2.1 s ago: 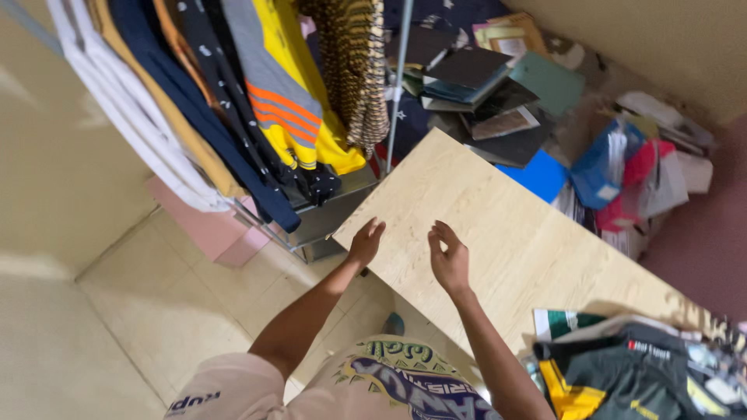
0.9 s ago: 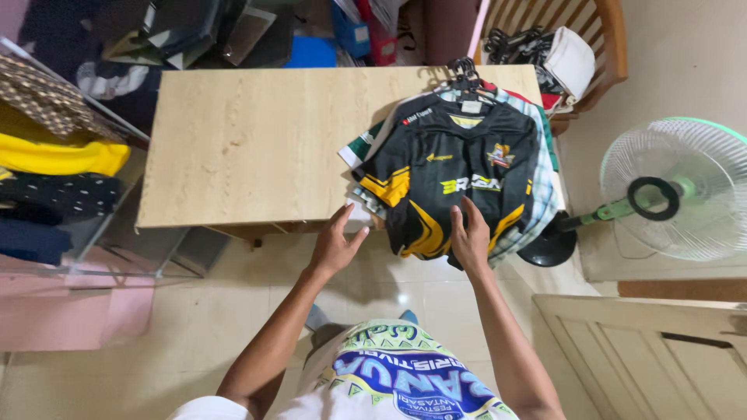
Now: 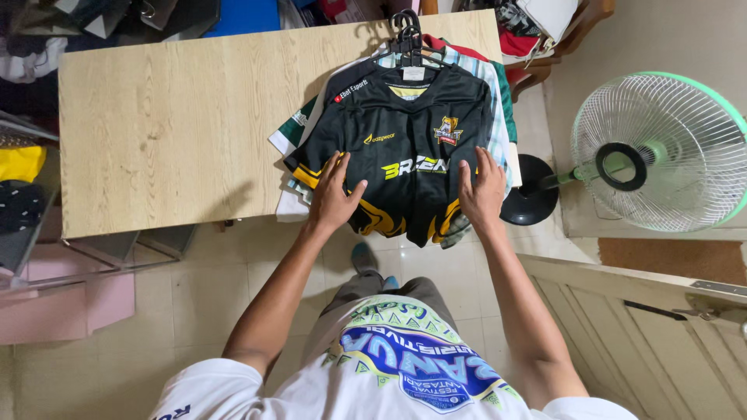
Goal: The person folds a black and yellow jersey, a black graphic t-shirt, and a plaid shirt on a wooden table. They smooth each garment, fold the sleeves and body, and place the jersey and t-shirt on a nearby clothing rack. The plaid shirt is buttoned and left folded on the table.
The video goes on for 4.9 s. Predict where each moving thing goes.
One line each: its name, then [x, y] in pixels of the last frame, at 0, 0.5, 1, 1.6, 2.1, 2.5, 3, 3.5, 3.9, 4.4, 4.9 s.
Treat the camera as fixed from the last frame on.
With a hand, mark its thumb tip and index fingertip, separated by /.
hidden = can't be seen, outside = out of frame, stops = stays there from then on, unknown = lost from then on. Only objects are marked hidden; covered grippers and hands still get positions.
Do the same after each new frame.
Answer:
black and yellow jersey on hanger: [403, 154] [403, 154] [403, 154] [413, 131] [410, 125] [408, 146] [404, 189] [311, 221] [253, 215] [150, 185] [140, 125]
left hand: [363, 183]/[346, 154] [374, 148]/[356, 119] [374, 82]/[358, 56] [375, 71]/[367, 65] [373, 60]/[362, 56] [373, 94]/[354, 86] [343, 144]/[338, 136] [253, 171]/[239, 162] [183, 172]/[157, 188] [88, 152]/[57, 165] [76, 63]/[48, 70]
right hand: [463, 163]/[478, 147] [463, 127]/[475, 110] [457, 74]/[468, 56] [453, 68]/[459, 55] [459, 64]/[470, 61] [468, 90]/[474, 82] [468, 142]/[480, 120] [373, 151]/[397, 151] [319, 160]/[340, 148] [239, 116]/[264, 119] [212, 38]/[242, 42]

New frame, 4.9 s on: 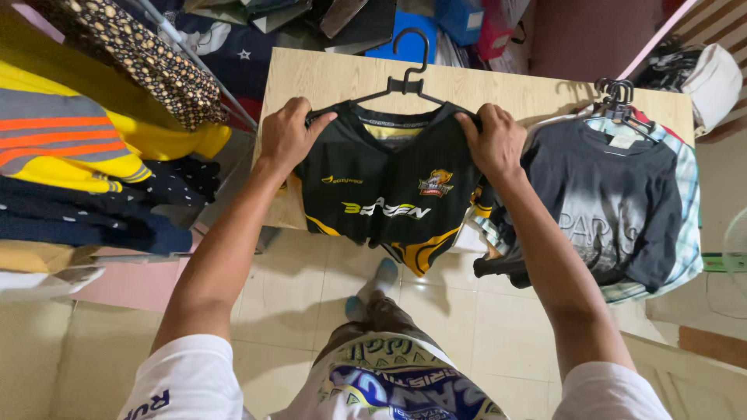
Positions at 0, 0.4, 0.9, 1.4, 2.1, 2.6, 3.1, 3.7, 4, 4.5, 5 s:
black and yellow jersey on hanger: [385, 187] [376, 164] [380, 165] [385, 182] [379, 182] [376, 171] stops
left hand: [334, 116]/[304, 116] [332, 70]/[309, 71] [338, 75]/[317, 76] [322, 101]/[300, 85] [295, 134]/[283, 125] [368, 199]/[353, 169] [341, 213]/[324, 184] [307, 253]/[308, 215] [324, 247]/[309, 206] [349, 145]/[331, 116] [350, 80]/[342, 71]
right hand: [459, 115]/[484, 124] [435, 74]/[454, 82] [425, 72]/[445, 77] [454, 123]/[476, 119] [480, 151]/[492, 149] [397, 193]/[409, 171] [406, 210]/[426, 186] [405, 245]/[420, 217] [407, 236]/[423, 208] [406, 150]/[429, 124] [414, 112]/[437, 88]

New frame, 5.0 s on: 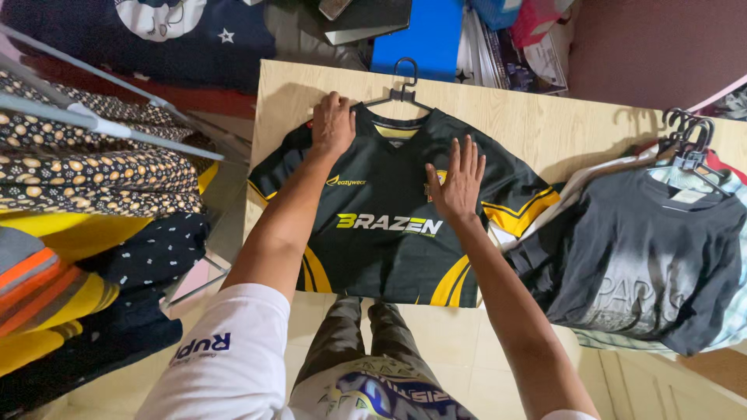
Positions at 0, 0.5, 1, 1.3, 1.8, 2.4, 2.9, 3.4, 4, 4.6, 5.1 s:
black and yellow jersey on hanger: [389, 204] [389, 209] [382, 211] [377, 225] [395, 266] [436, 309] [445, 366] [430, 374] [447, 349] [440, 330] [432, 302]
left hand: [354, 113]/[345, 101] [359, 111]/[351, 106] [354, 126]/[344, 119] [349, 161]/[337, 149] [392, 255]/[376, 240] [433, 370]/[423, 356] [440, 395]/[433, 383] [431, 392]/[417, 370] [466, 381]/[418, 355] [452, 371]/[404, 347] [447, 361]/[403, 338]
right hand: [428, 165]/[457, 139] [438, 117]/[460, 103] [437, 130]/[455, 133] [444, 155]/[463, 154] [485, 251]/[510, 245] [547, 326]/[554, 287] [577, 400]/[596, 396] [559, 401]/[585, 388] [563, 396]/[599, 391] [570, 372]/[594, 365] [541, 354]/[544, 344]

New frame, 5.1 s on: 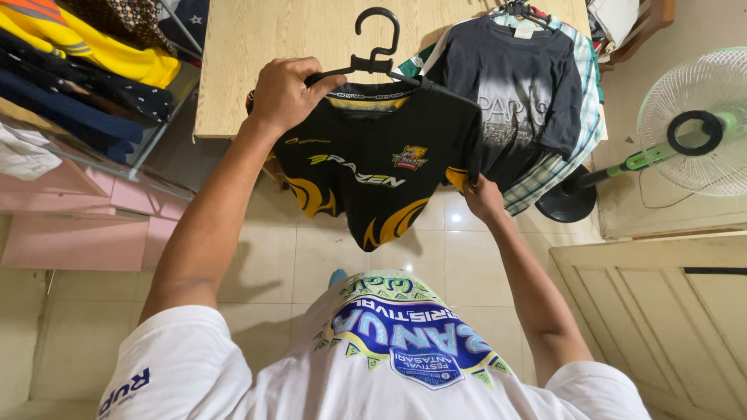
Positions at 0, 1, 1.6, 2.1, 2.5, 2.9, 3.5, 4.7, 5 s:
black and yellow jersey on hanger: [371, 161] [363, 151] [362, 157] [371, 145] [360, 149] [334, 162] [275, 146] [274, 130] [262, 125]
left hand: [345, 83]/[316, 89] [352, 103]/[325, 95] [267, 143]/[261, 145] [276, 122]/[239, 86] [321, 90]/[288, 104] [278, 107]/[247, 134] [202, 96]/[179, 128] [201, 103]/[191, 134] [182, 78]/[154, 87]
right hand: [465, 185]/[468, 182] [411, 93]/[441, 101] [439, 77]/[471, 92] [435, 78]/[470, 90] [400, 73]/[430, 73] [353, 72]/[381, 69] [274, 46]/[305, 36] [258, 50]/[289, 35] [256, 51]/[288, 35]

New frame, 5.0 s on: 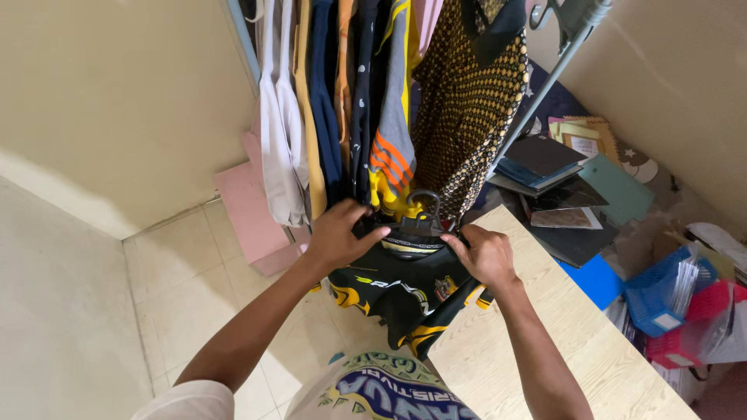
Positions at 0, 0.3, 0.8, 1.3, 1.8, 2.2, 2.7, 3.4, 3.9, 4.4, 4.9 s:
black and yellow jersey on hanger: [399, 286] [385, 279] [388, 268] [391, 259] [380, 263] [380, 263] [383, 261] [386, 264] [383, 270] [371, 268] [351, 203]
yellow and gray shirt with orange stripes: [393, 117] [393, 117] [414, 126] [445, 122] [443, 116] stops
black shirt with small white pattern: [362, 111] [362, 111] [362, 111] [362, 111] [362, 111] [380, 129] [412, 129] [415, 133] outside stops
left hand: [386, 228]/[366, 214] [417, 91]/[389, 43] [441, 52]/outside [484, 51]/[472, 6] [414, 37]/[403, 5] [388, 44]/[379, 12] [465, 44]/[463, 26] [481, 45]/[462, 13] [365, 194]/[351, 203] [357, 173]/[335, 191] [350, 34]/[346, 64]
right hand: [442, 239]/[471, 248] [437, 235]/[464, 244] [438, 234]/[463, 242] [444, 229]/[466, 241] [440, 232]/[463, 244] [438, 234]/[461, 246] [439, 231]/[460, 242] [443, 232]/[465, 245] [441, 226]/[466, 241] [433, 218]/[458, 235] [408, 162]/[420, 159]

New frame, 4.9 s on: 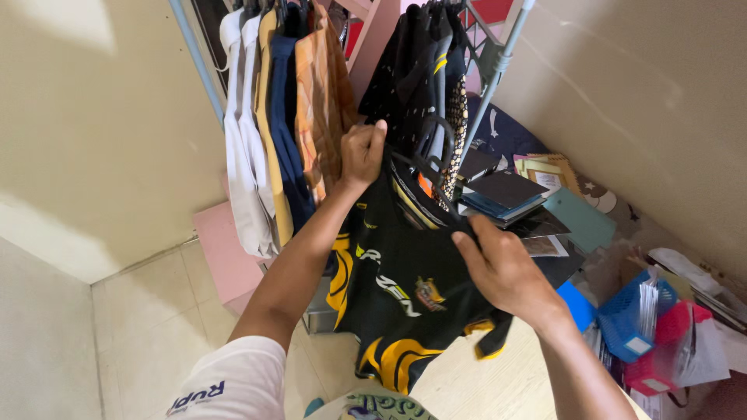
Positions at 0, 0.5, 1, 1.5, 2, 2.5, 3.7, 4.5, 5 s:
black and yellow jersey on hanger: [403, 280] [363, 224] [370, 181] [373, 163] [373, 171] [368, 179] [372, 190] stops
left hand: [381, 122]/[375, 146] [363, 47]/[376, 63] [357, 13]/[366, 31] outside/[362, 12] [352, 22]/[355, 26] [340, 152]/[336, 141] [387, 312]/[376, 299] [440, 400]/[430, 359] outside
right hand: [459, 237]/[467, 233] [378, 146]/[385, 140] [372, 94]/[374, 91] [375, 55]/[376, 55] [372, 71]/[376, 79] [365, 151]/[367, 123] [434, 320]/[434, 300] outside/[527, 412] outside

